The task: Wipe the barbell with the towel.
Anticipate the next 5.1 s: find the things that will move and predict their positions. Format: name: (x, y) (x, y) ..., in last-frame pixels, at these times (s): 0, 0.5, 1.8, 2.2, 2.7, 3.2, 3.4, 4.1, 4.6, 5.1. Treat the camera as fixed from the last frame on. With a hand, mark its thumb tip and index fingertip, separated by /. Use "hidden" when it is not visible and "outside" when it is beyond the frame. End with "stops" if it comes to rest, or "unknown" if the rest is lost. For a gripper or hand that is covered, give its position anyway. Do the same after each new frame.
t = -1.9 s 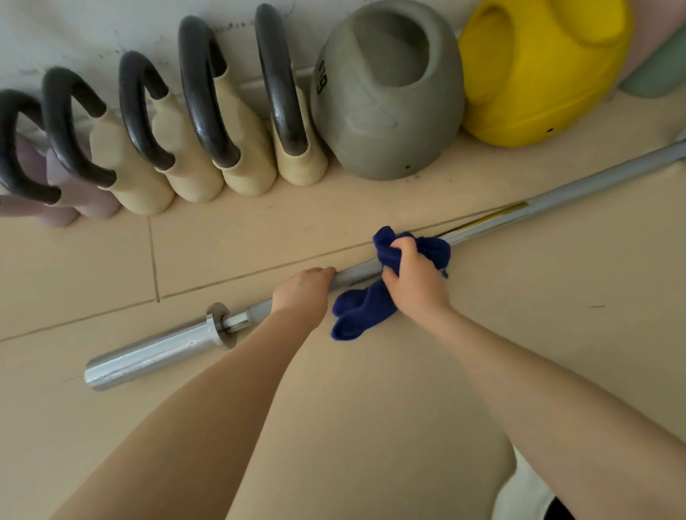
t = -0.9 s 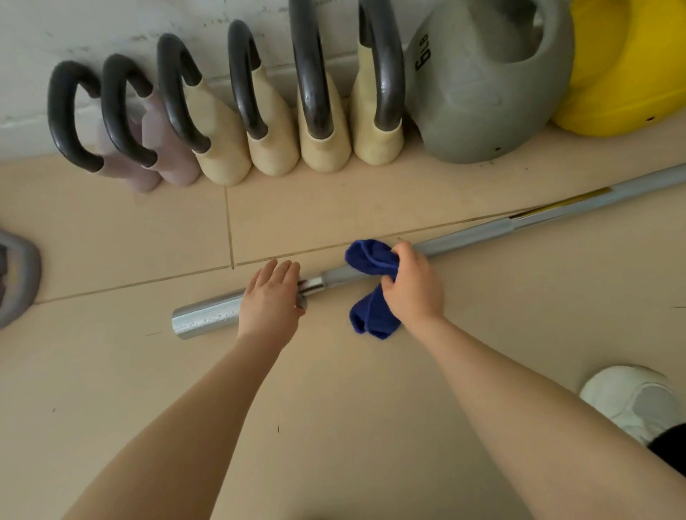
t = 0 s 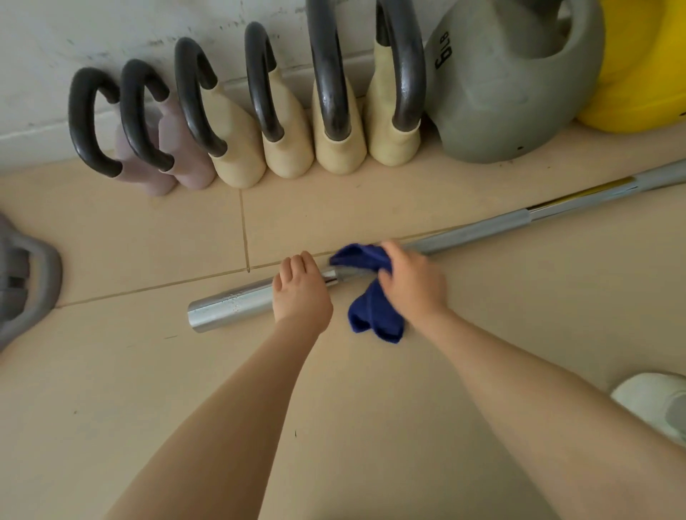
blue towel: (372, 289) (392, 266) (513, 228) (492, 231) (460, 231) (420, 287) (375, 304) (299, 320) (288, 332) (251, 346)
silver steel barbell: (560, 207) (562, 200) (601, 183) (597, 193) (580, 208) (573, 227) (558, 246) (507, 283) (460, 303) (216, 357)
left hand: (311, 287)/(299, 249) (320, 277)/(335, 246) (395, 251)/(394, 227) (398, 262)/(394, 241) (400, 269)/(398, 247) (320, 316)/(302, 268) (308, 319)/(295, 282) (248, 345)/(238, 316) (199, 365)/(208, 346) (191, 366)/(203, 344)
right hand: (385, 267)/(385, 250) (393, 267)/(404, 249) (536, 203)/(541, 188) (512, 201)/(518, 194) (463, 247)/(456, 228) (373, 287)/(362, 272) (385, 282)/(367, 270) (302, 331)/(286, 312) (253, 347)/(242, 326) (232, 327)/(238, 313)

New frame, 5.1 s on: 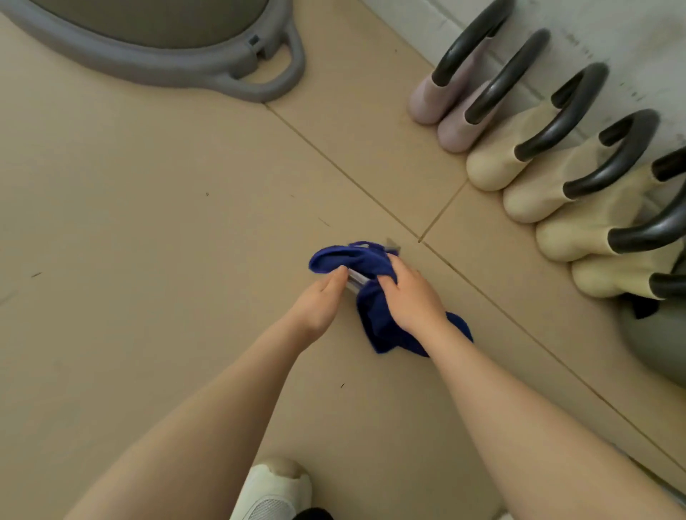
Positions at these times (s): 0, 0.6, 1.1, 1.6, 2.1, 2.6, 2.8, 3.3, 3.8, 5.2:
blue towel: (377, 295) (405, 305) (403, 291) (398, 281) (386, 283) (402, 289) (431, 301) (474, 291) (466, 298) (470, 298)
silver steel barbell: (359, 280) (372, 285) (572, 405) (561, 386) (558, 377) (579, 381) (598, 387) (649, 412) outside outside
left hand: (343, 267)/(353, 257) (342, 273)/(351, 262) (357, 245)/(344, 270) (353, 221)/(359, 245) (355, 222)/(362, 254) (381, 252)/(368, 220) (396, 262)/(371, 213) (399, 256)/(376, 205) (443, 285)/(463, 251) (459, 273)/(477, 257)
right hand: (388, 271)/(388, 262) (416, 283)/(419, 278) (403, 309)/(412, 280) (354, 315)/(366, 311) (363, 293)/(364, 241) (405, 300)/(426, 254) (435, 322)/(457, 293) (502, 310)/(489, 275) (482, 301)/(486, 282) (495, 285)/(493, 261)

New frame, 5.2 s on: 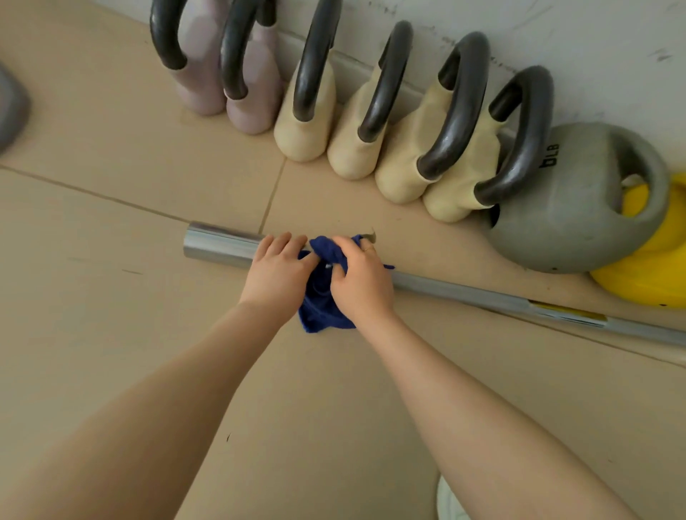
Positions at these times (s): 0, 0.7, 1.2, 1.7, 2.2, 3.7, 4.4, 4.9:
blue towel: (325, 283) (329, 285) (332, 289) (350, 281) (356, 282) (435, 243) (411, 271) (497, 285)
silver steel barbell: (552, 312) (555, 315) (561, 313) (555, 312) (553, 313) (573, 315) (573, 314) (588, 317)
left hand: (302, 263)/(317, 237) (293, 265)/(315, 236) (304, 262)/(324, 233) (305, 268)/(336, 229) (327, 280)/(330, 229) (346, 271)/(360, 254) (336, 273)/(351, 249) (339, 270)/(349, 260)
right hand: (342, 260)/(333, 234) (345, 269)/(339, 258) (349, 262)/(345, 254) (371, 257)/(368, 250) (367, 286)/(360, 269) (423, 266)/(436, 250) (424, 311)/(420, 298) (507, 307)/(500, 298)

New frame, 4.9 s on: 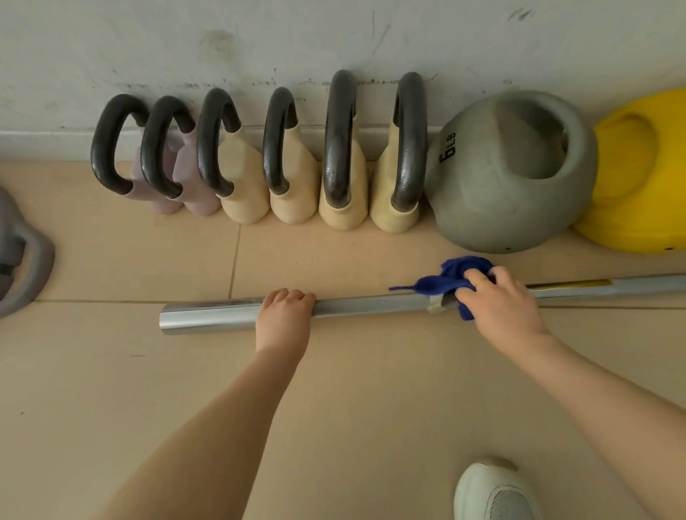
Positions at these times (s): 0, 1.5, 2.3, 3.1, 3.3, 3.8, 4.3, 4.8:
blue towel: (461, 281) (460, 280) (509, 302) (415, 318) (332, 330) (315, 345) (324, 359) (349, 371)
silver steel barbell: (560, 289) (568, 301) (573, 313) (552, 326) (548, 327) (529, 341) (535, 361) (541, 377)
left hand: (296, 310)/(309, 297) (357, 314)/(361, 300) (364, 330)/(364, 312) (297, 368)/(292, 321) (291, 368)/(295, 316) (292, 375)/(292, 327) (301, 391)/(308, 333) (300, 416)/(300, 352)
right hand: (477, 301)/(469, 293) (460, 313)/(444, 286) (482, 321)/(483, 301) (419, 321)/(417, 311) (333, 344)/(331, 329) (320, 358)/(311, 342) (342, 359)/(332, 358) (363, 370)/(356, 374)

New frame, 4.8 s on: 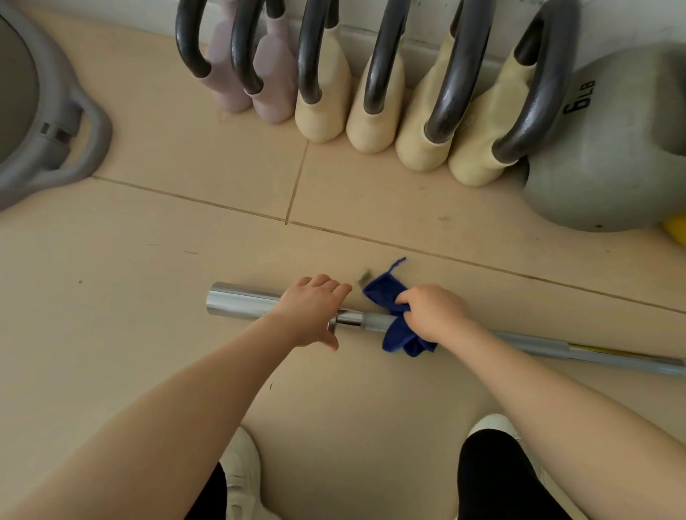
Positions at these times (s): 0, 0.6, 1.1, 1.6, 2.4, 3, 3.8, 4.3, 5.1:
blue towel: (397, 311) (375, 281) (408, 268) (418, 257) (538, 269) (523, 267) (391, 248) (386, 243) (516, 245)
silver steel barbell: (602, 356) (605, 338) (611, 309) (618, 294) (638, 290) (640, 277) (627, 268) (618, 265) (627, 256)
left hand: (343, 340)/(351, 283) (347, 300)/(342, 240) (343, 284)/(365, 257) (339, 265)/(368, 238) (404, 293)/(441, 260) (407, 279)/(443, 243) (357, 242)/(374, 221) (341, 247)/(362, 205) (389, 255)/(425, 220)
right hand: (411, 313)/(402, 315) (381, 304)/(368, 281) (416, 287)/(402, 258) (426, 278)/(415, 250) (523, 293)/(523, 261) (529, 281)/(525, 252) (376, 273)/(372, 239) (386, 272)/(377, 234) (493, 266)/(505, 228)

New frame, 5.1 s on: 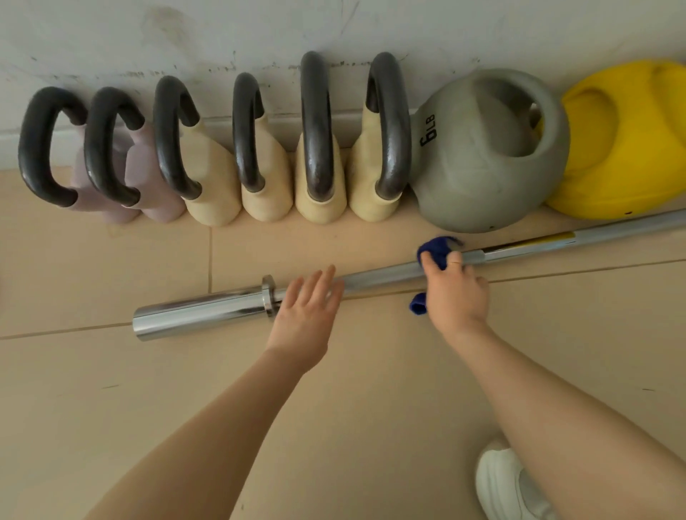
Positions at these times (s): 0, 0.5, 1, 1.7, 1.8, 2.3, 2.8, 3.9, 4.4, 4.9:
blue towel: (434, 264) (455, 267) (464, 298) (364, 344) (390, 329) (382, 308) (387, 312) (445, 282) (443, 292) (420, 283)
silver steel barbell: (520, 249) (530, 253) (545, 277) (546, 299) (543, 301) (533, 304) (522, 291) (534, 266) (538, 275) (540, 276)
left hand: (321, 316)/(343, 270) (357, 300)/(358, 274) (358, 315)/(356, 299) (341, 348)/(340, 324) (320, 360)/(318, 325) (295, 377)/(284, 315) (283, 338)/(269, 286) (369, 304)/(369, 283) (368, 307)/(368, 294) (352, 320)/(352, 281)
right hand: (422, 289)/(419, 251) (450, 293)/(442, 258) (477, 301)/(462, 276) (369, 342)/(356, 326) (400, 326)/(391, 313) (387, 318)/(383, 308) (395, 321)/(382, 291) (451, 301)/(437, 274) (463, 295)/(451, 281) (435, 295)/(429, 287)

